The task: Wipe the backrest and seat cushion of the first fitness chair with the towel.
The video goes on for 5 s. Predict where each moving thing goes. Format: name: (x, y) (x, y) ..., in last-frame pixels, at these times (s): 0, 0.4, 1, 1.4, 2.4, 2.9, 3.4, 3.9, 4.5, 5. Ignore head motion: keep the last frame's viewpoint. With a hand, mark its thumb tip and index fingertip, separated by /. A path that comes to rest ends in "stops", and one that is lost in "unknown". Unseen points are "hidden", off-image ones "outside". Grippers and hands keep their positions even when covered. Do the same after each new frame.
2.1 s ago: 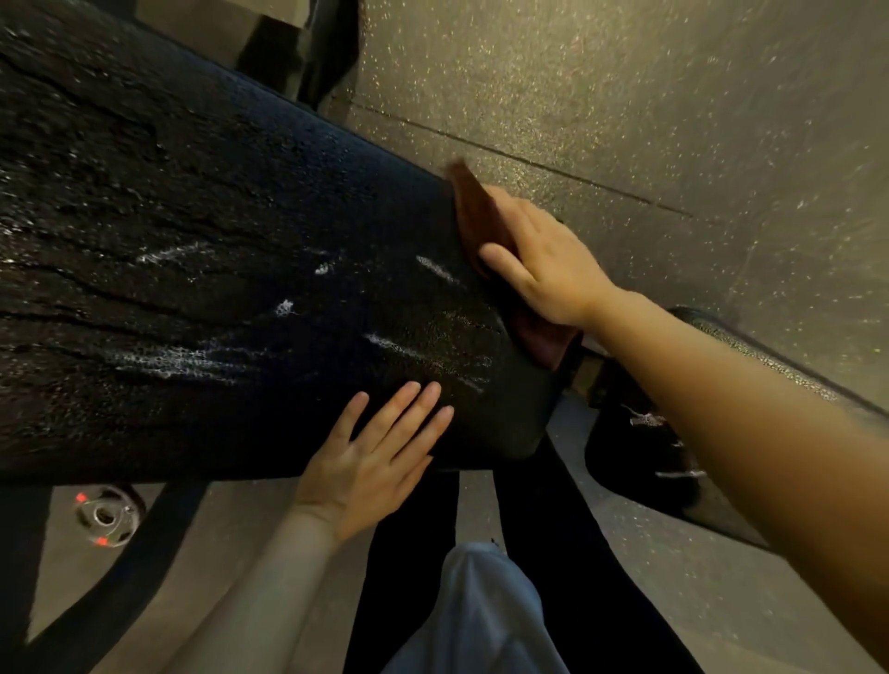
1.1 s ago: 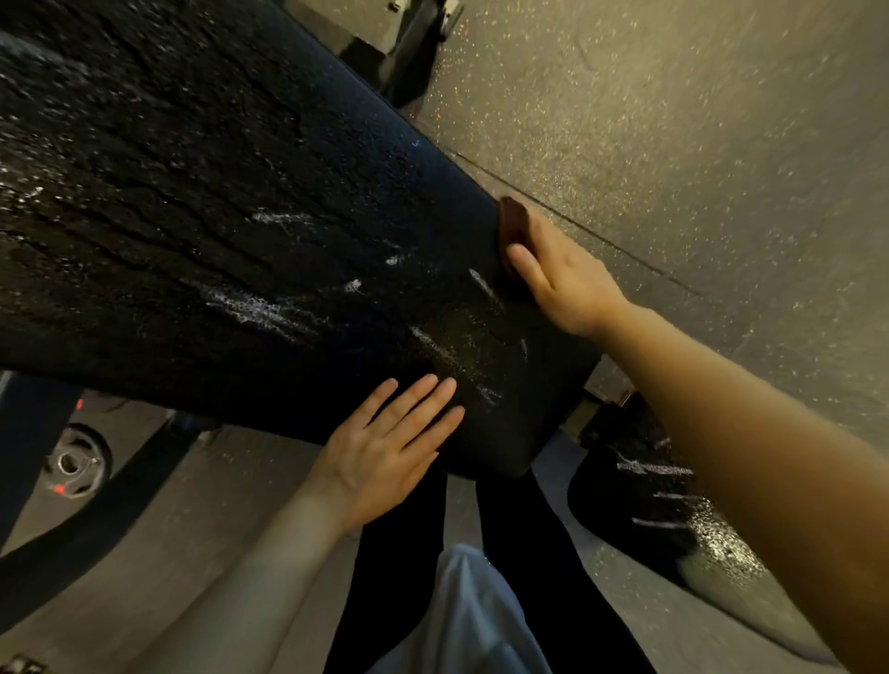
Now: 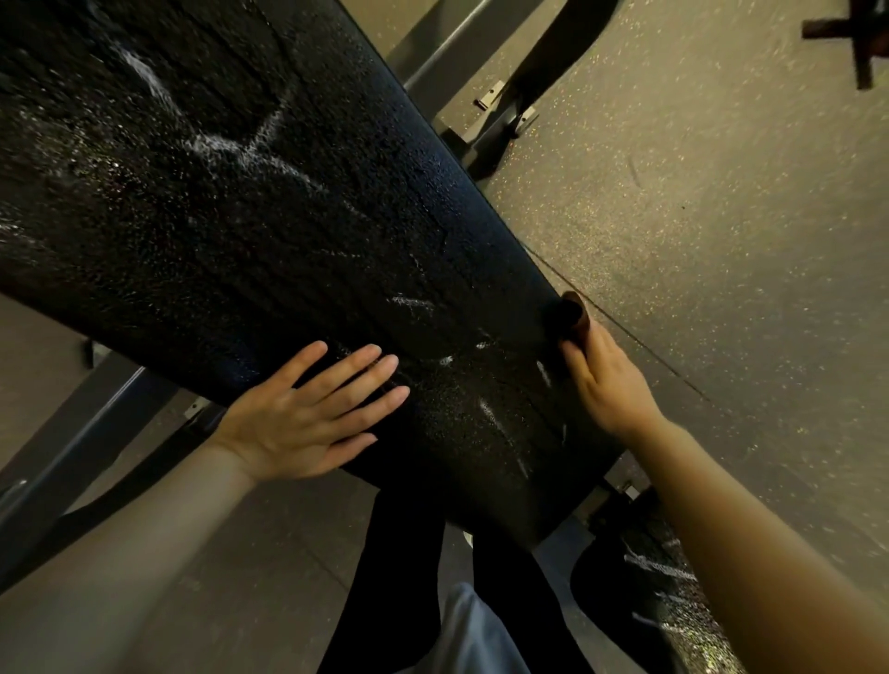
dark red-brown towel: (574, 320) (533, 259) (584, 326) (506, 264) (352, 59) (467, 180) outside (369, 41) outside outside
left hand: (374, 418)/(402, 370) (378, 419)/(403, 372) (375, 417)/(401, 374) (369, 428)/(392, 396) outside outside outside outside outside outside
right hand: (562, 345)/(566, 305) (459, 232)/(466, 164) (543, 314)/(564, 274) (428, 187)/(462, 133) outside (437, 189)/(477, 150) outside (348, 97)/outside outside outside

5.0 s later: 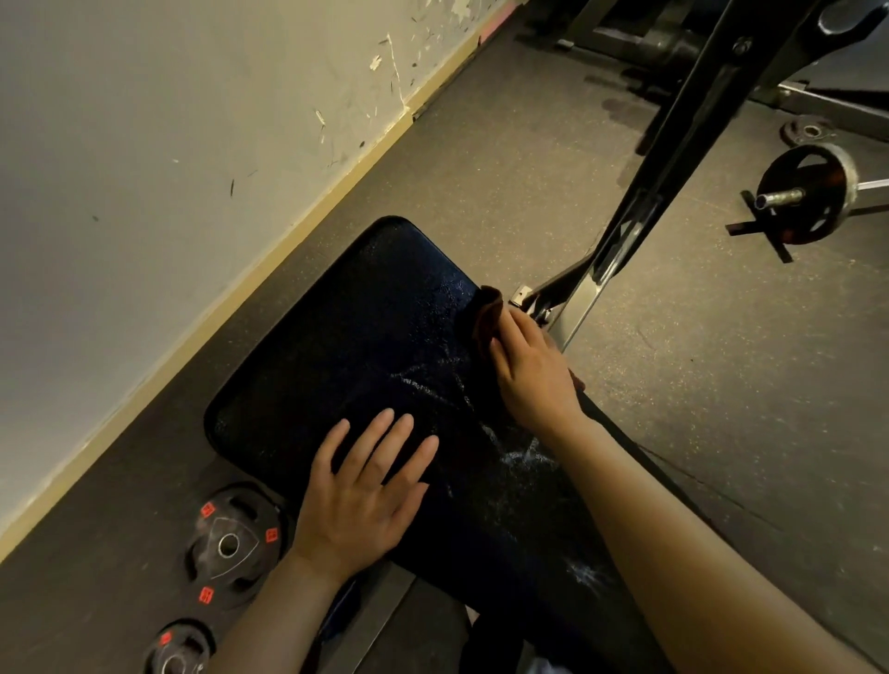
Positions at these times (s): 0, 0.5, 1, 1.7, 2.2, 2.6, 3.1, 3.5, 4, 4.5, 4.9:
dark red-brown towel: (511, 336) (522, 329) (473, 285) (462, 281) (549, 359) (509, 330) (630, 441) (643, 454) (734, 548) (739, 546) (734, 569)
left hand: (421, 473)/(428, 427) (399, 307)/(417, 259) (397, 302)/(408, 266) (396, 298)/(420, 254) (394, 307)/(421, 268) (398, 306)/(423, 264) (548, 366)/(540, 336) (610, 414)/(592, 393) (652, 487)/(606, 457) (688, 511)/(649, 480) (708, 551)/(693, 525)
right hand: (490, 342)/(493, 304) (474, 315)/(471, 271) (421, 259)/(420, 242) (411, 249)/(410, 237) (517, 342)/(518, 331) (468, 304)/(478, 284) (596, 414)/(604, 412) (603, 433)/(607, 419) (710, 520)/(704, 524) (691, 514)/(676, 493) (722, 547)/(727, 541)

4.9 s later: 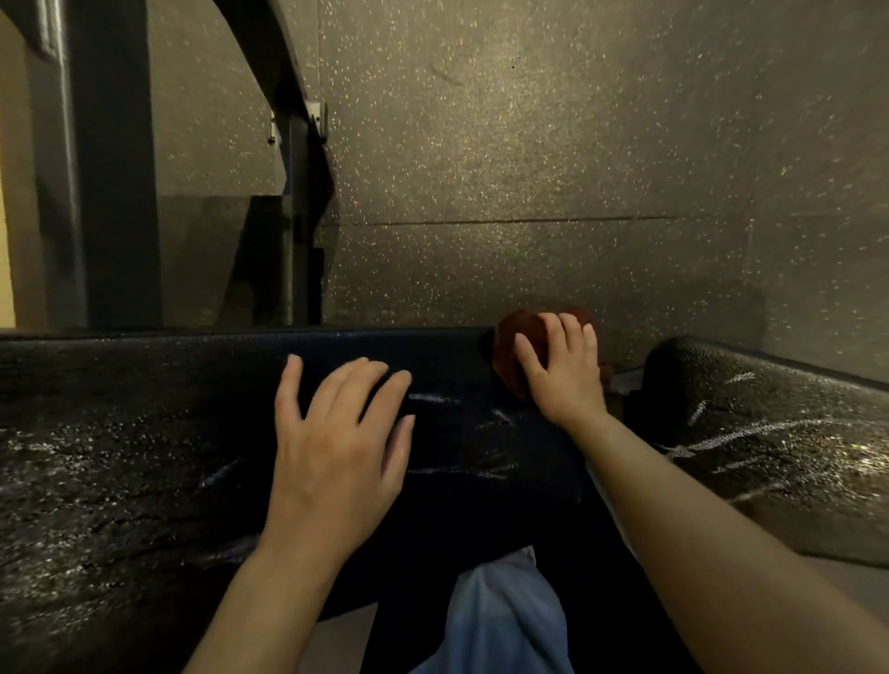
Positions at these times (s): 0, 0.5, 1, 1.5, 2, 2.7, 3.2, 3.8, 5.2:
dark red-brown towel: (549, 350) (552, 421) (508, 494) (539, 378) (503, 509) (529, 402) (426, 534) (444, 416) (448, 469)
left hand: (400, 416)/(395, 377) (407, 564)/(410, 524) (304, 585)/(301, 543) (314, 573)/(304, 527) (308, 578)/(305, 529) (311, 574)/(317, 526) (198, 631)/(189, 594) (168, 609)/(142, 567) (158, 618)/(147, 576)
right hand: (518, 338)/(542, 314) (506, 460)/(536, 419) (454, 502)/(518, 450) (515, 353)/(554, 326) (441, 529)/(488, 466) (494, 367)/(540, 338) (322, 569)/(368, 480) (337, 353)/(392, 302) (410, 463)/(445, 401)

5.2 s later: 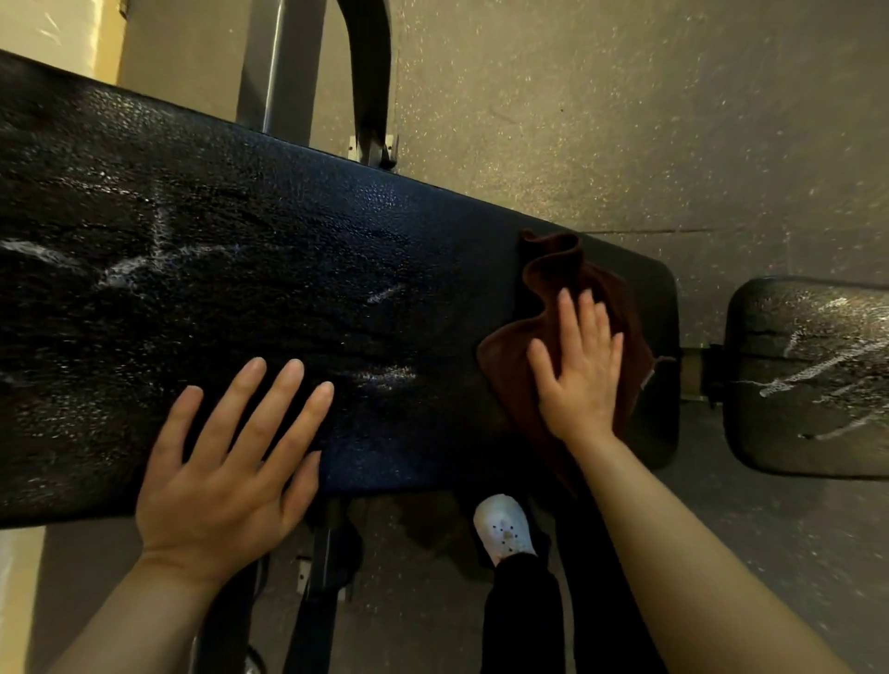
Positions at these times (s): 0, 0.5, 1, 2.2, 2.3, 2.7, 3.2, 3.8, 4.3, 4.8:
dark red-brown towel: (567, 354) (619, 319) (588, 402) (634, 326) (639, 329) (633, 381) (643, 348) (537, 416) (550, 394) (450, 310)
left hand: (305, 439)/(314, 376) (317, 433)/(318, 368) (458, 454)/(459, 387) (458, 428)/(456, 372) (456, 428)/(453, 369) (459, 431)/(461, 370) (462, 431)/(465, 374) (360, 467)/(357, 410) (187, 431)/(191, 352) (208, 481)/(247, 406)
right hand: (533, 342)/(561, 292) (576, 280)/(607, 252) (532, 448)/(560, 385) (603, 270)/(630, 249) (621, 261)/(648, 246) (584, 397)/(615, 355) (637, 280)/(661, 266) (435, 429)/(477, 373) (500, 350)/(542, 312) (312, 300)/(353, 219)

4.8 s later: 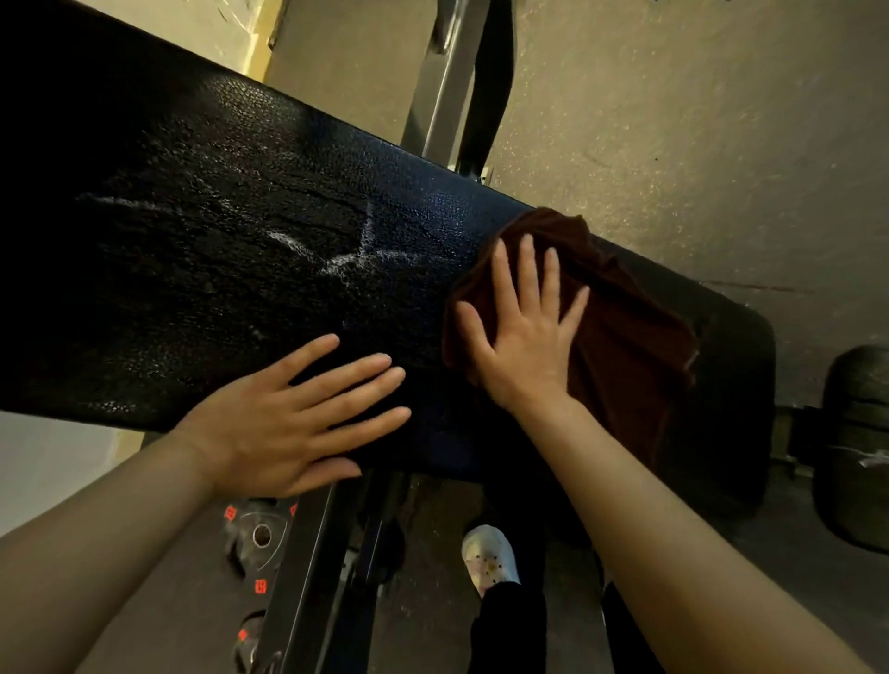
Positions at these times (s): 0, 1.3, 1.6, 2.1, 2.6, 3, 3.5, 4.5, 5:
dark red-brown towel: (576, 331) (642, 415) (559, 353) (635, 351) (494, 258) (495, 270) (200, 309) (200, 216) (141, 130)
left hand: (359, 441)/(399, 385) (368, 446)/(408, 394) (369, 444)/(409, 393) (370, 448)/(410, 392) (372, 452)/(410, 390) (381, 462)/(408, 392) outside outside outside
right hand: (461, 305)/(500, 244) (558, 391)/(596, 353) (449, 314)/(484, 261) (602, 318)/(632, 286) (378, 235)/(408, 178) (421, 262)/(446, 211) (36, 331)/(37, 241) (131, 236)/(192, 163) outside/(26, 9)

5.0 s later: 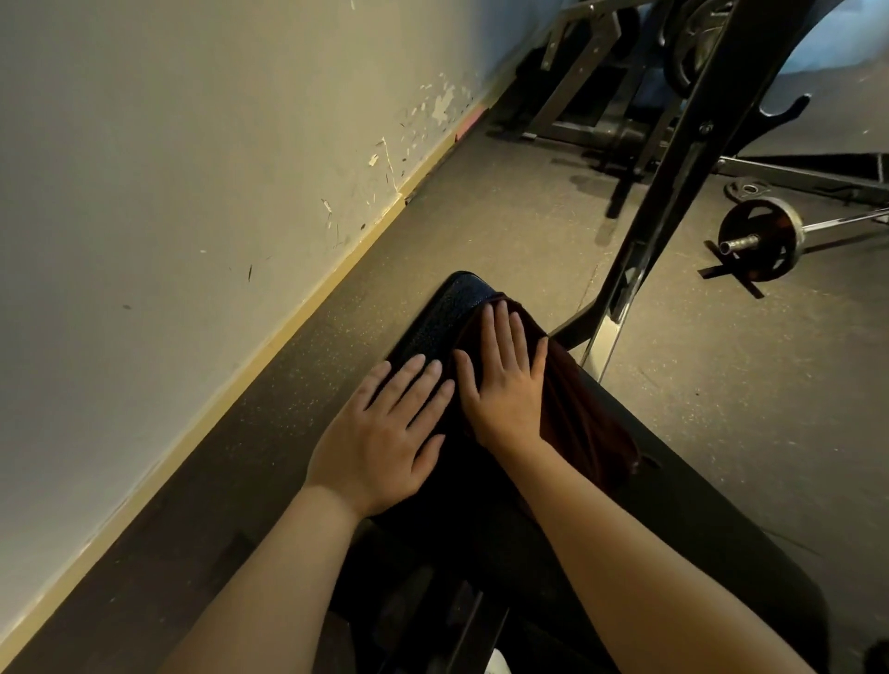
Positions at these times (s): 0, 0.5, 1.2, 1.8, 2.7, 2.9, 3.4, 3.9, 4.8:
dark red-brown towel: (545, 392) (627, 466) (547, 388) (537, 381) (644, 484) (602, 451) (580, 454) (643, 526) (692, 533)
left hand: (434, 430)/(441, 379) (442, 445)/(453, 393) (438, 432)/(439, 388) (432, 430)/(434, 388) (427, 422)/(427, 385) stops
right hand: (461, 352)/(492, 304) (589, 430)/(615, 397) (490, 362)/(490, 322) (479, 357)/(490, 313) (610, 475)/(624, 439) (540, 430)/(550, 398) (563, 437)/(579, 394) (600, 492)/(635, 475) (649, 521)/(684, 483)

